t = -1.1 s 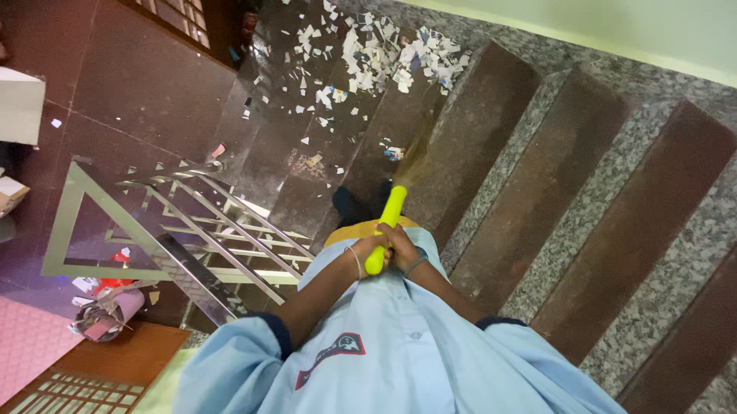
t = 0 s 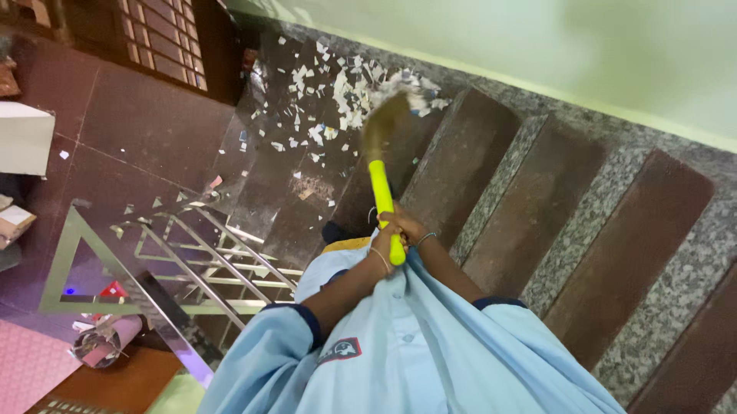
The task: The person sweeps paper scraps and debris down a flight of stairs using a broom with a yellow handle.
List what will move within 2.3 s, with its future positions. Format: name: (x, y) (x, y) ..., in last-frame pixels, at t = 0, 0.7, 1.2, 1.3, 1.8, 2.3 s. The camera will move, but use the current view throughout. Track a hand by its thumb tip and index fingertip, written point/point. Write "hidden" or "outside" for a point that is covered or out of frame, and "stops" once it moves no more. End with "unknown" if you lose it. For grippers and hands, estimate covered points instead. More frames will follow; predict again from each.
grass broom with yellow handle: (377, 169) (423, 157) (349, 135) (346, 137) (388, 150) (361, 142)
pile of white paper scraps: (357, 92) (333, 64) (301, 77) stops
left hand: (399, 225)/(400, 230) (399, 242)/(400, 244) (374, 217)/(374, 222) (372, 235)/(373, 238) (375, 203)/(374, 209) (372, 254)/(371, 250)
right hand: (379, 214)/(381, 208) (392, 215)/(397, 209) (354, 202)/(364, 179) (348, 210)/(364, 183) (362, 186)/(368, 179) (357, 229)/(372, 204)

